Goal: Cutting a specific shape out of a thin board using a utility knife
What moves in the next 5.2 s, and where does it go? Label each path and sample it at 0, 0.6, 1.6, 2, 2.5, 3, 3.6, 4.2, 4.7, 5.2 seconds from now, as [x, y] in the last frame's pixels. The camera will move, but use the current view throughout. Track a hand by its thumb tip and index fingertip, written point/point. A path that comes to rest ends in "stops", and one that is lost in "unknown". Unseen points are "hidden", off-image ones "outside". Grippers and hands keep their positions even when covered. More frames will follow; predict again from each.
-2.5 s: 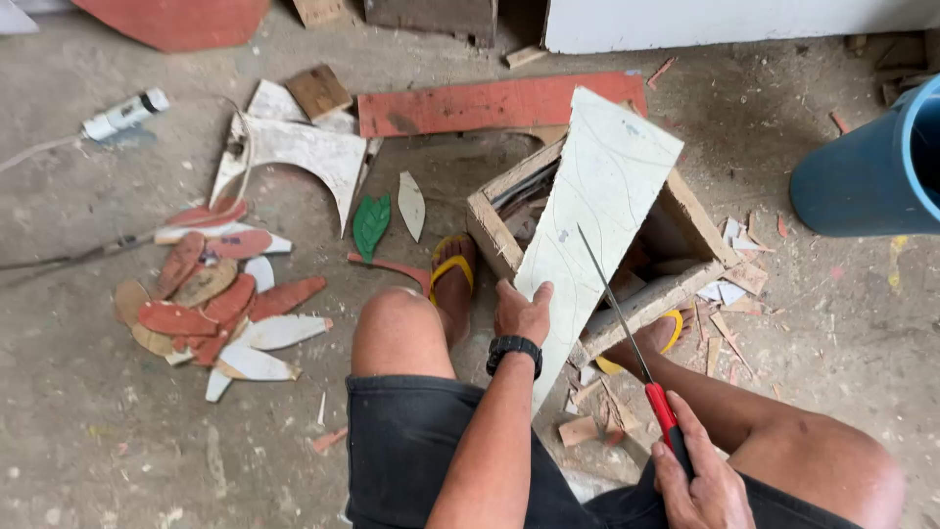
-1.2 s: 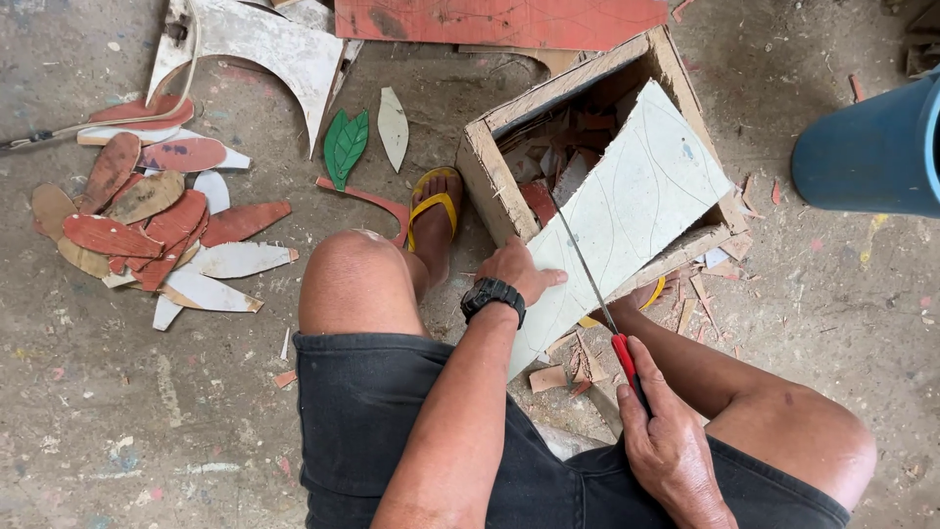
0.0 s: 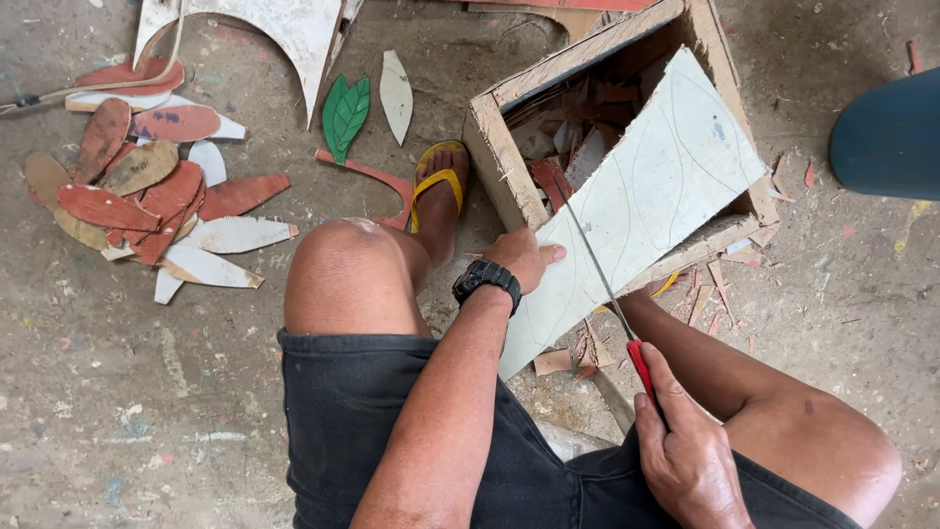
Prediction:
red-handled narrow saw knife: [626, 326] [599, 279] [602, 281] [590, 248] [620, 277] [633, 330] [628, 330] [604, 299] [590, 267] [576, 233]
right hand: [641, 404]/[649, 346] [610, 344]/[613, 291] [614, 341]/[617, 294] [602, 307]/[603, 256] [633, 349]/[642, 291] [651, 408]/[655, 346] [648, 410]/[657, 347] [618, 369]/[623, 312] [601, 327]/[606, 274] [589, 288]/[592, 242]

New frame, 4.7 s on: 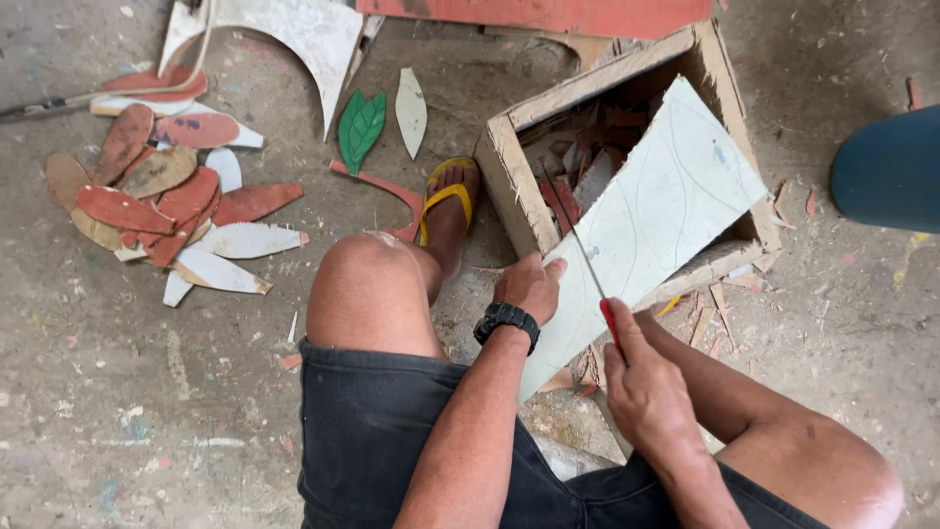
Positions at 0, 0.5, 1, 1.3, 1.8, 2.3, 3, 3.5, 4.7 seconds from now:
red-handled narrow saw knife: [599, 287] [587, 253] [633, 344] [633, 345] [637, 356] [637, 348] [599, 273] [590, 268] [641, 351]
right hand: [609, 345]/[614, 294] [598, 307]/[602, 262] [651, 419]/[656, 362] [647, 419]/[654, 362] [655, 428]/[658, 371] [657, 423]/[660, 361] [607, 335]/[615, 284] [604, 327]/[605, 277] [662, 425]/[666, 365]

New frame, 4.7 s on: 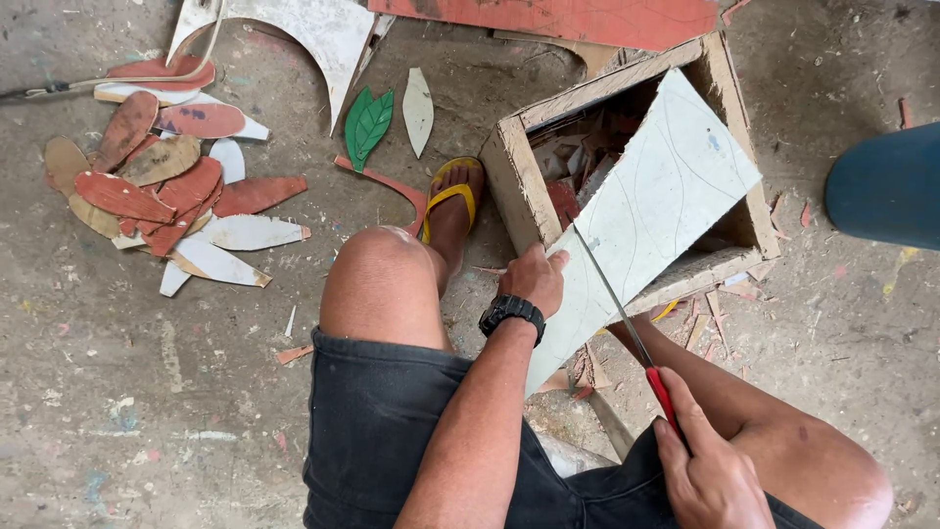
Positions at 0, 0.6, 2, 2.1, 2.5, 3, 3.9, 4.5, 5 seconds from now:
red-handled narrow saw knife: [643, 351] [598, 276] [603, 277] [601, 278] [648, 365] [622, 319] [628, 315] [640, 342] [624, 311]
left hand: [561, 249]/[547, 257] [564, 251]/[548, 263] [559, 283]/[563, 242] [555, 282]/[562, 241] [555, 282]/[566, 241] [547, 281]/[561, 241] [547, 307]/[561, 240] [551, 285]/[563, 242] [552, 282]/[564, 240]
right hand: [663, 424]/[667, 365] [608, 333]/[614, 285] [612, 335]/[617, 286] [610, 334]/[614, 285] [668, 441]/[670, 378] [639, 391]/[637, 334] [646, 382]/[639, 331] [660, 417]/[661, 355] [640, 379]/[634, 326]

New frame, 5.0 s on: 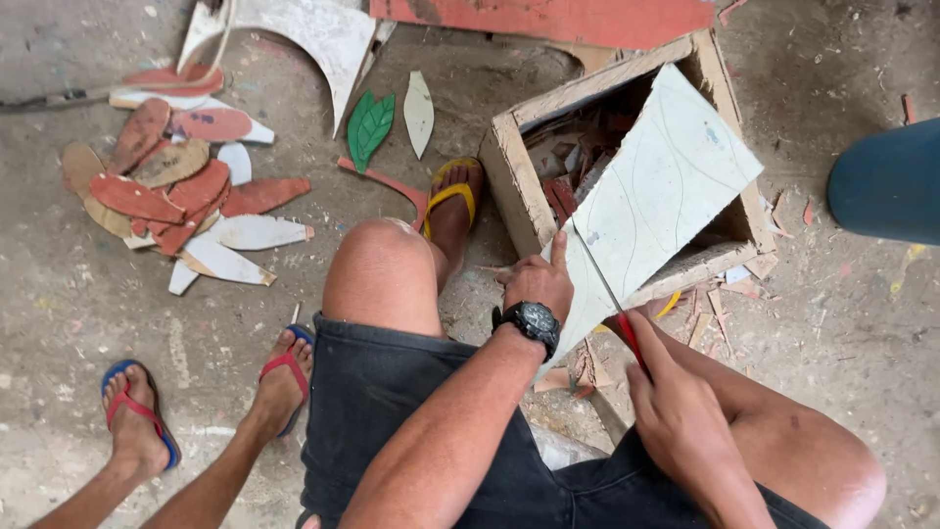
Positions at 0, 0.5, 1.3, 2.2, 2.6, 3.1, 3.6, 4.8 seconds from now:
red-handled narrow saw knife: [614, 300] [601, 275] [606, 287] [597, 276] [598, 272] [606, 286] [609, 312] [615, 310]
left hand: [549, 276]/[561, 235] [549, 278]/[559, 235] [551, 277]/[561, 234] [563, 321]/[559, 232] [564, 326]/[559, 234] [554, 308]/[559, 238] [569, 326]/[561, 231] [583, 283]/[555, 200]
right hand: [629, 365]/[625, 314] [614, 331]/[615, 281] [619, 349]/[615, 299] [609, 332]/[604, 284] [613, 329]/[606, 279] [621, 347]/[619, 294] [617, 380]/[627, 321] [624, 376]/[628, 317]

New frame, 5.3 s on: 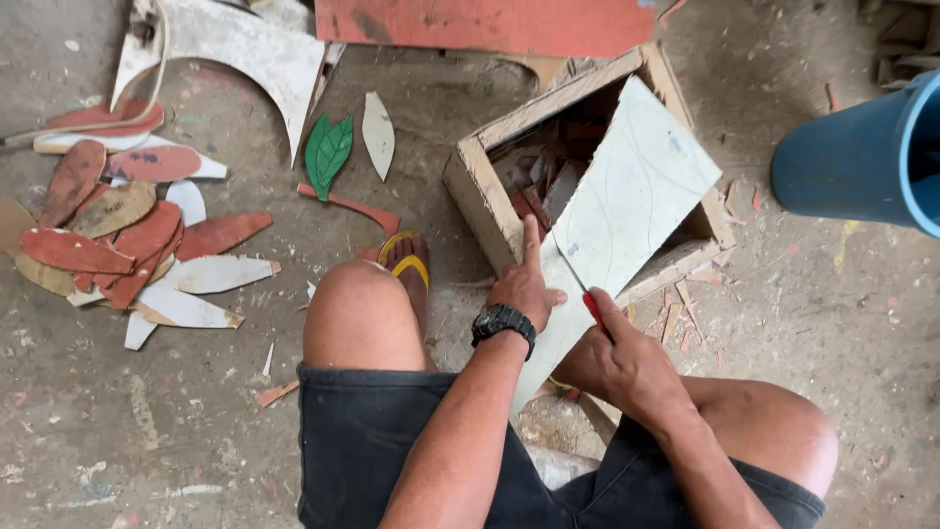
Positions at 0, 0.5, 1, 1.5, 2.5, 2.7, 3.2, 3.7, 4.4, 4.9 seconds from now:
red-handled narrow saw knife: [580, 285] [616, 334] [640, 376] [593, 304] [607, 323] [638, 376] [643, 382] [608, 336] [600, 326] [648, 397]
right hand: [600, 335]/[594, 286] [632, 389]/[629, 340] [668, 449]/[670, 385] [608, 360]/[610, 312] [622, 377]/[617, 340] [661, 449]/[662, 387] [666, 456]/[666, 394] [623, 399]/[621, 341] [613, 384]/[614, 328] [675, 475]/[677, 407]

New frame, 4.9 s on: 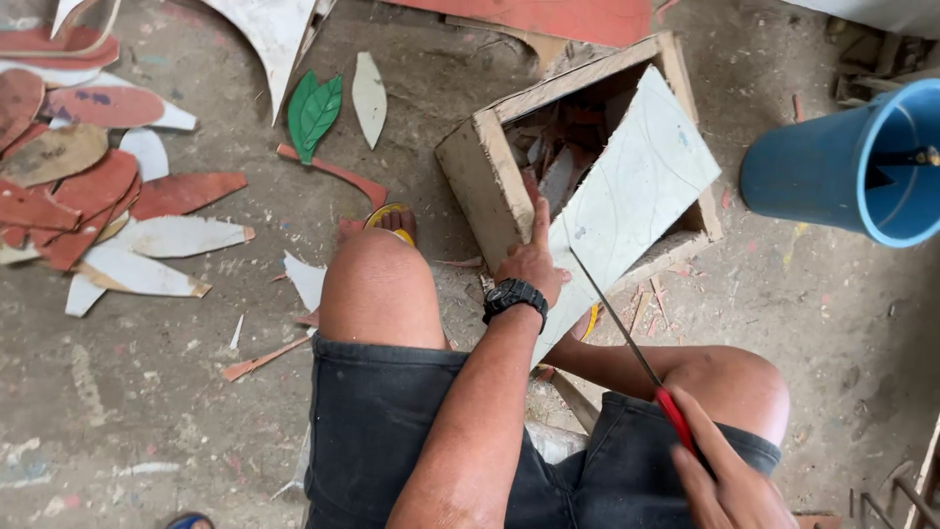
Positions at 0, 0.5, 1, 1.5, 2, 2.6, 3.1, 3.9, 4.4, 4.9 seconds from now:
red-handled narrow saw knife: [652, 375] [607, 308] [598, 294] [605, 302] [596, 296] [607, 304] [587, 282] [609, 313] [595, 294] [599, 301]
left hand: [565, 272]/[539, 196] [568, 271]/[539, 198] [565, 270]/[540, 197] [566, 271]/[540, 197] [562, 272]/[527, 195] [560, 266]/[519, 262] [566, 270]/[527, 267] stops
right hand: [679, 447]/[678, 384] [627, 368]/[627, 315] [618, 348]/[612, 296] [622, 356]/[617, 303] [616, 363]/[615, 307] [632, 368]/[616, 312] [604, 332]/[597, 285] [631, 375]/[617, 326] [618, 353]/[605, 301] [623, 366]/[609, 309]

